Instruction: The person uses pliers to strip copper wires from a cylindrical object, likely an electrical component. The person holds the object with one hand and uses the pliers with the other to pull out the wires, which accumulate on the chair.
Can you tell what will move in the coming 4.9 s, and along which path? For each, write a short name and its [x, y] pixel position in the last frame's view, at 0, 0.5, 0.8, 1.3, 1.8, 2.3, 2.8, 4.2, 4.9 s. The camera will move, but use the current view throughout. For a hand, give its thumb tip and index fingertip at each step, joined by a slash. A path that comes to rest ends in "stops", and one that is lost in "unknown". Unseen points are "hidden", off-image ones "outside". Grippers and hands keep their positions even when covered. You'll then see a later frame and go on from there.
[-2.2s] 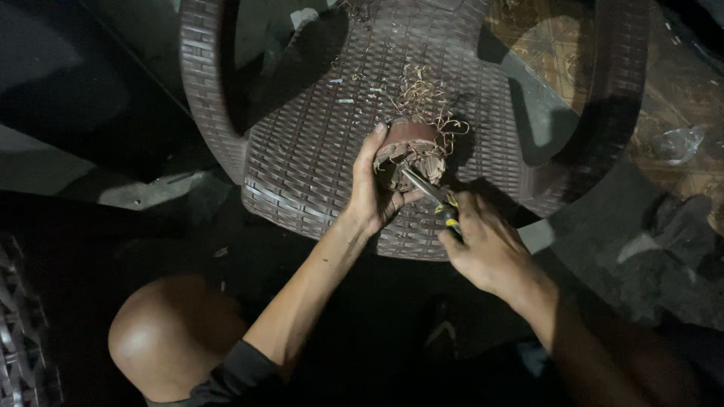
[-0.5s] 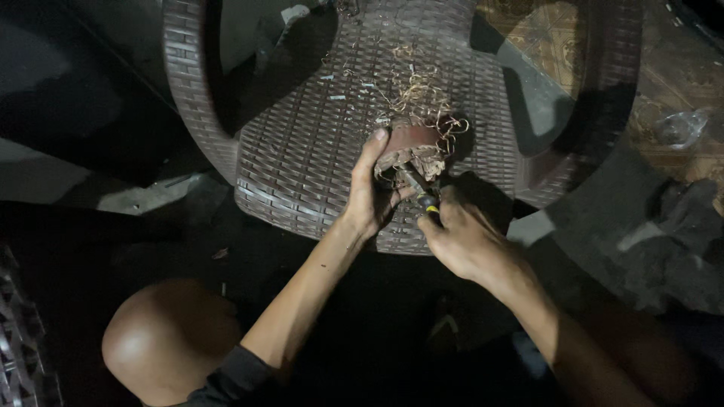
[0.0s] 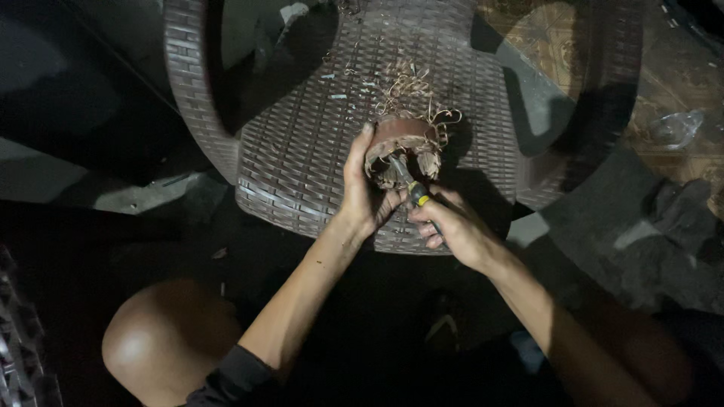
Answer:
reddish-brown cylindrical motor stator: [403, 149] [419, 157] [426, 156] [422, 152] [421, 150] [421, 152] [418, 151] [418, 153] [407, 154]
pliers with black and yellow handles: [416, 191] [430, 196] [434, 200] [449, 195] [438, 196] [446, 186] [437, 186] [436, 189] [426, 191]
tangle of copper wire: [412, 96] [442, 105] [430, 101] [416, 95] [414, 95] [414, 96] [410, 94] [406, 100] [400, 104]
left hand: [364, 127]/[412, 135] [380, 132]/[428, 146] [388, 133]/[418, 134] [395, 129]/[423, 135] [393, 129]/[418, 133] [392, 130]/[420, 132] [392, 131]/[417, 133] [387, 136]/[405, 135] [375, 134]/[409, 135]
right hand: [416, 205]/[406, 205] [423, 214]/[422, 194] [426, 218]/[450, 198] [445, 228]/[472, 205] [438, 227]/[465, 208] [445, 217]/[464, 200] [437, 213]/[452, 196] [427, 201]/[427, 211] [420, 205]/[419, 200]

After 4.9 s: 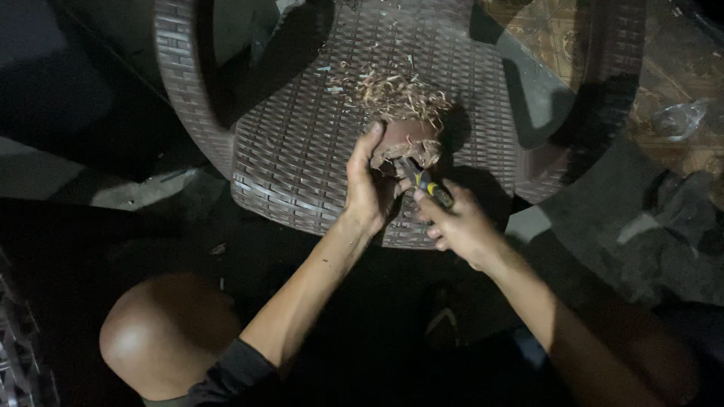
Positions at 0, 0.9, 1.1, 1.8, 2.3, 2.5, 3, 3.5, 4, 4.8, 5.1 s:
reddish-brown cylindrical motor stator: [406, 147] [385, 128] [391, 132] [395, 132] [386, 135] [385, 136] [391, 132] [388, 137] [403, 140] stops
pliers with black and yellow handles: [425, 184] [415, 189] [415, 186] [421, 197] [404, 188] [407, 189] [412, 194] [412, 190] [420, 203] [405, 182] [415, 188]
tangle of copper wire: [399, 96] [370, 80] [372, 82] [375, 83] [370, 83] [370, 85] [369, 84] [376, 87] [386, 90] [390, 87] [393, 91]
left hand: [373, 126]/[409, 127] [339, 109]/[396, 111] [352, 110]/[404, 113] [350, 110]/[410, 114] [337, 116]/[405, 119] [337, 116]/[407, 119] [343, 115]/[407, 115] [340, 118]/[406, 116] [357, 120]/[412, 120] [353, 120]/[407, 120] [359, 125]/[406, 120]
right hand: [419, 199]/[418, 194] [416, 209]/[410, 201] [414, 208]/[411, 198] [414, 213]/[431, 188] [425, 188]/[410, 202] [428, 187]/[414, 205] [408, 211]/[427, 186] [429, 185]/[412, 207] [413, 215]/[437, 182] [421, 174]/[398, 190] [410, 204]/[414, 197]

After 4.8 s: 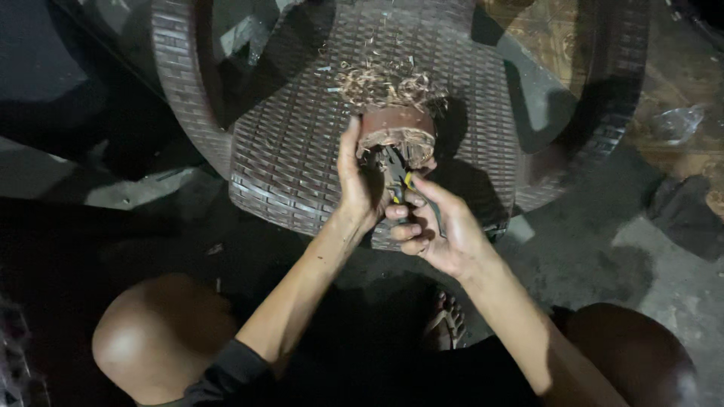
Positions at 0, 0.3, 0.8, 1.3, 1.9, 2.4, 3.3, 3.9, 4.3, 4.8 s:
reddish-brown cylindrical motor stator: [396, 138] [401, 141] [404, 142] [410, 147] [405, 139] [393, 139] [375, 129] [368, 126] [373, 129] [377, 130]
pliers with black and yellow handles: [402, 184] [412, 189] [406, 185] [416, 190] [415, 169] [420, 191] [441, 139] stops
tangle of copper wire: [387, 87] [390, 91] [393, 92] [396, 95] [395, 92] [379, 89] [369, 79] [361, 77] [366, 78] [369, 80]
left hand: [349, 120]/[404, 121] [355, 126]/[403, 121] [362, 131]/[405, 127] [368, 128]/[411, 127] [361, 127]/[413, 134] [343, 131]/[392, 124] [327, 112]/[386, 111] stops
right hand: [418, 176]/[394, 192] [406, 206]/[410, 198] [407, 191]/[400, 202] [406, 200]/[425, 178] [427, 161]/[402, 179] [418, 207]/[417, 207] [455, 299]/[461, 299] [402, 327]/[405, 317] [389, 333]/[391, 324] [317, 340]/[317, 334]

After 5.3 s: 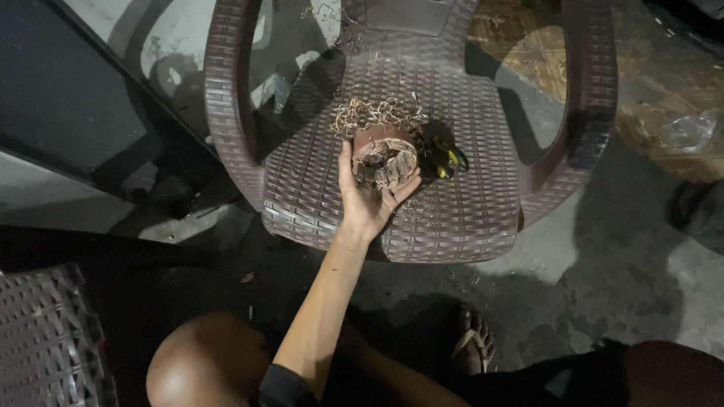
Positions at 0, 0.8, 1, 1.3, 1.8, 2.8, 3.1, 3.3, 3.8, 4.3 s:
reddish-brown cylindrical motor stator: [385, 157] [385, 157] [383, 157] [379, 159] [383, 160] [390, 167] [375, 165] [378, 161] [403, 168] [407, 167]
tangle of copper wire: [376, 114] [376, 114] [374, 115] [369, 117] [376, 115] [386, 118] [372, 112] [369, 109] [380, 111] [391, 111]
left hand: [339, 147]/[393, 143] [339, 145]/[394, 139] [338, 147]/[390, 140] [335, 146]/[395, 142] [339, 144]/[400, 144] [347, 145]/[414, 159] [330, 147]/[399, 154] [333, 146]/[400, 151] [363, 144]/[412, 153] [375, 144]/[408, 150]
right hand: [315, 368]/[315, 362] [328, 375]/[329, 365] [351, 367]/[352, 356] [385, 351]/[385, 338] [427, 124]/[434, 140] [402, 89]/[398, 87] [386, 109]/[402, 84] [408, 108]/[411, 55] [392, 115]/[402, 92] [408, 112]/[428, 85]

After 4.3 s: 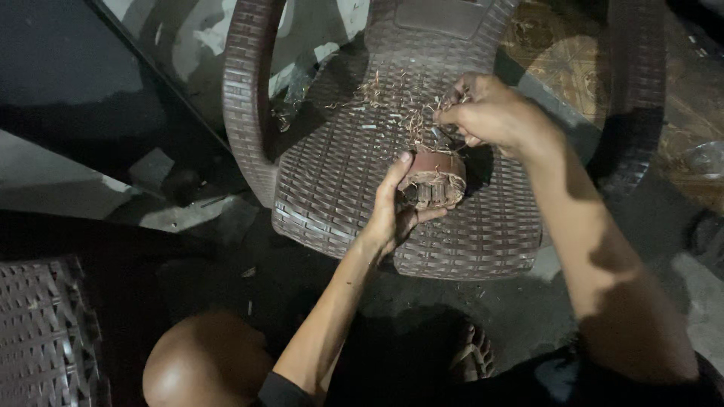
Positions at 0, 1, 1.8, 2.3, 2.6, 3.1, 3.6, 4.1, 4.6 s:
reddish-brown cylindrical motor stator: [433, 180] [438, 183] [433, 179] [442, 182] [439, 182] [443, 186] [445, 191] [446, 192] [438, 184]
tangle of copper wire: [421, 118] [425, 118] [436, 112] [435, 115] [441, 116] [443, 130] [435, 120] [436, 115] [451, 115]
left hand: [403, 154]/[435, 160] [410, 163]/[431, 159] [403, 156]/[437, 160] [416, 163]/[422, 160] [426, 167]/[391, 168] [425, 166]/[408, 158] [420, 170]/[444, 170] [416, 170]/[442, 170] [415, 166]/[432, 165]
right hand: [440, 121]/[462, 93] [424, 153]/[443, 73] [425, 120]/[430, 99] [441, 113]/[441, 115] [449, 137]/[457, 133] [496, 157]/[453, 104] [448, 143]/[434, 143] [439, 135]/[429, 136] [450, 127]/[460, 111]

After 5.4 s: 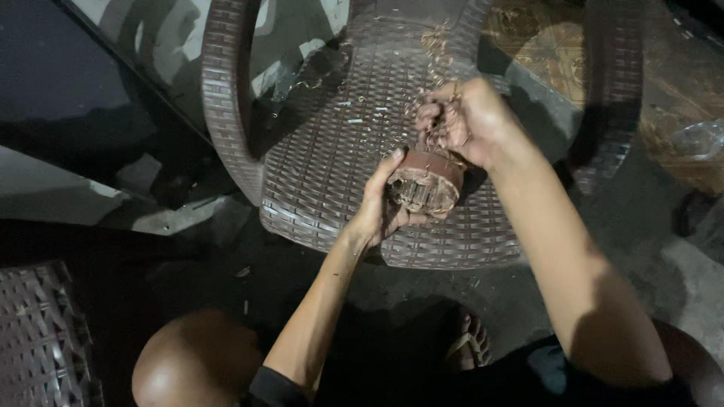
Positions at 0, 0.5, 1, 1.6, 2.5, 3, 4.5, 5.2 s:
reddish-brown cylindrical motor stator: [427, 182] [426, 174] [427, 173] [433, 176] [381, 159] [399, 159] [415, 167] [421, 167]
pliers with black and yellow handles: hidden hidden hidden [441, 143] [444, 165] [486, 162] [441, 200] [422, 203]
tangle of copper wire: [436, 99] [434, 95] [433, 92] [393, 73] [393, 103] stops
left hand: [396, 153]/[432, 166] [400, 151]/[433, 160] [414, 164]/[379, 163] [414, 166]/[401, 155] [334, 152]/[390, 143] [356, 152]/[403, 143] [380, 150]/[419, 152] [387, 154]/[417, 152]
right hand: [437, 91]/[434, 95] [448, 80]/[432, 80] [458, 80]/[435, 94] [445, 63]/[456, 5] [447, 177]/[467, 140] [495, 159]/[485, 159] [446, 235]/[458, 194] [417, 223]/[439, 182]

